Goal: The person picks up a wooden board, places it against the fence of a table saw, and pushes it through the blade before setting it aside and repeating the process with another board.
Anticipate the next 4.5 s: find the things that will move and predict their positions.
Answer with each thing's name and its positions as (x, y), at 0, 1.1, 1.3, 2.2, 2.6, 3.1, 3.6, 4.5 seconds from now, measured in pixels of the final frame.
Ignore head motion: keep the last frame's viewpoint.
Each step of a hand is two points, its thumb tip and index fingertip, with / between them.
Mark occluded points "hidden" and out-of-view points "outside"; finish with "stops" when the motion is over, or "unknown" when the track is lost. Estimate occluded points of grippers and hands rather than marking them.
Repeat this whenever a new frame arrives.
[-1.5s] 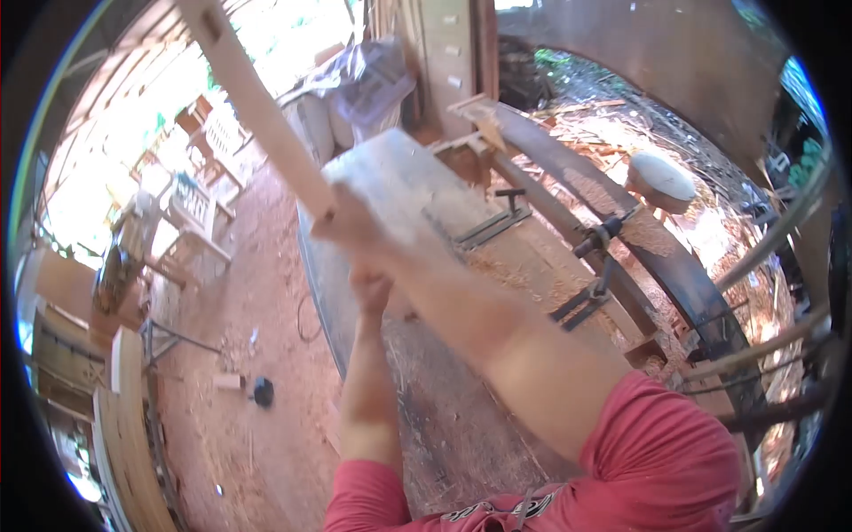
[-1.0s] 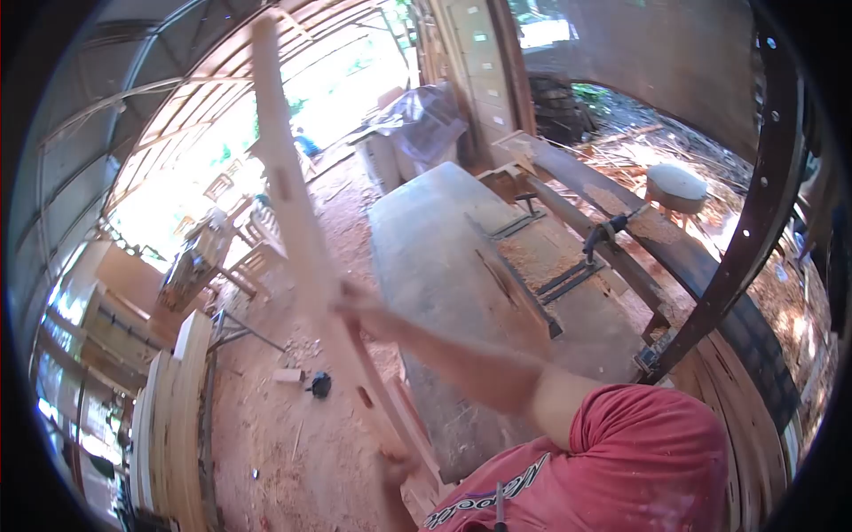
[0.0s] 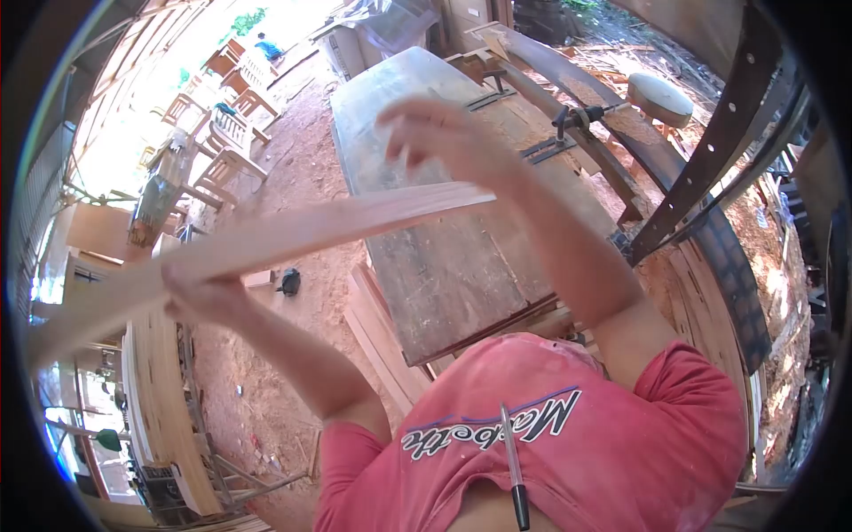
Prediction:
pale wooden board with mortise slots: (250, 247) (475, 76) (466, 86) (457, 94) (452, 98) (449, 97) (444, 95) (430, 70)
left hand: (170, 263)/(172, 267) (516, 155)/(488, 134) (503, 145)/(482, 134) (489, 132)/(466, 116) (482, 123)/(461, 112) (476, 118)/(456, 109) (472, 112)/(452, 106) (458, 97)/(441, 95)
right hand: (393, 141)/(378, 135) (449, 82)/(458, 65) (440, 78)/(449, 59) (437, 74)/(441, 52) (431, 72)/(436, 50) (425, 67)/(430, 51) (421, 64)/(426, 47) (408, 58)/(415, 50)

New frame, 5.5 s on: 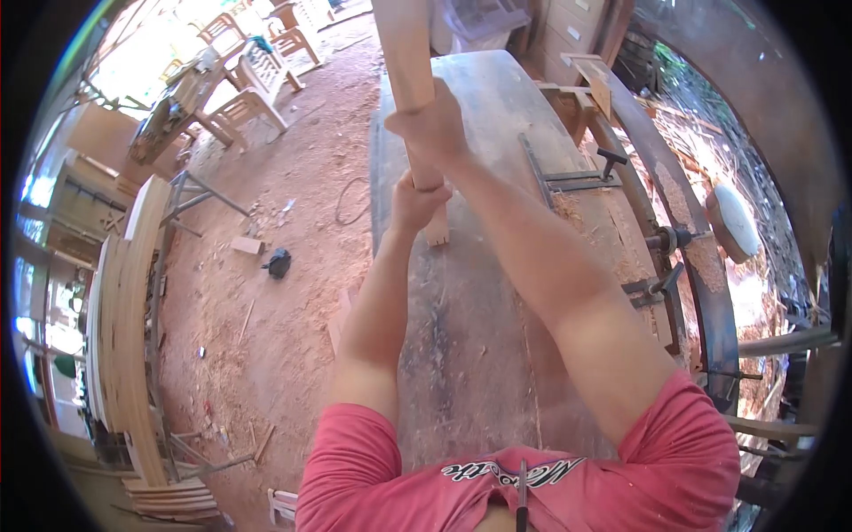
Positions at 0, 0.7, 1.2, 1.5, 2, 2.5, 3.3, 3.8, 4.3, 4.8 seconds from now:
pale wooden board with mortise slots: (418, 113) (334, 441) (399, 525) (417, 529) outside outside (330, 531) stops
wooden board with orange-streaked edge: hidden hidden (407, 360) (407, 360) (407, 360) (407, 360) (407, 360) (407, 360) (421, 380) (429, 404)
left hand: (450, 187)/(439, 173) outside outside outside outside outside outside outside (432, 457)/(426, 458) (417, 481)/(427, 479)
right hand: (393, 115)/(415, 90) (378, 495)/(367, 491) outside outside outside outside outside/(441, 527) (473, 530)/(476, 506) (483, 512)/(483, 490) (478, 508)/(484, 493)

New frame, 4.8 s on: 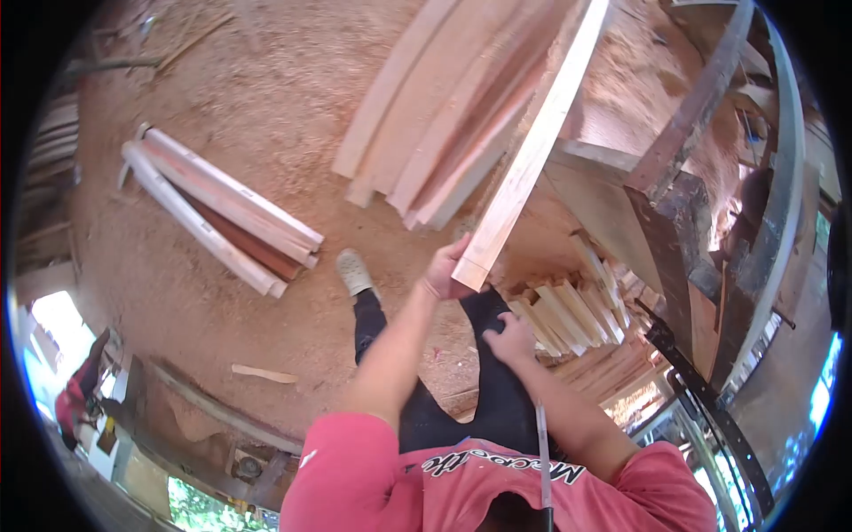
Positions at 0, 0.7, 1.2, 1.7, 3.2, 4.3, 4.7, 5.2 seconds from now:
wooden board with orange-streaked edge: (539, 140) (357, 357) (349, 305) (638, 211) hidden (794, 216) (796, 210) (791, 199)
left hand: (470, 237)/(496, 248) (284, 497)/(287, 485) (262, 504)/(253, 480) (293, 519)/(298, 485) unknown
right hand: (489, 334)/(505, 316) (368, 289)/(360, 300) (277, 358)/(296, 307) unknown

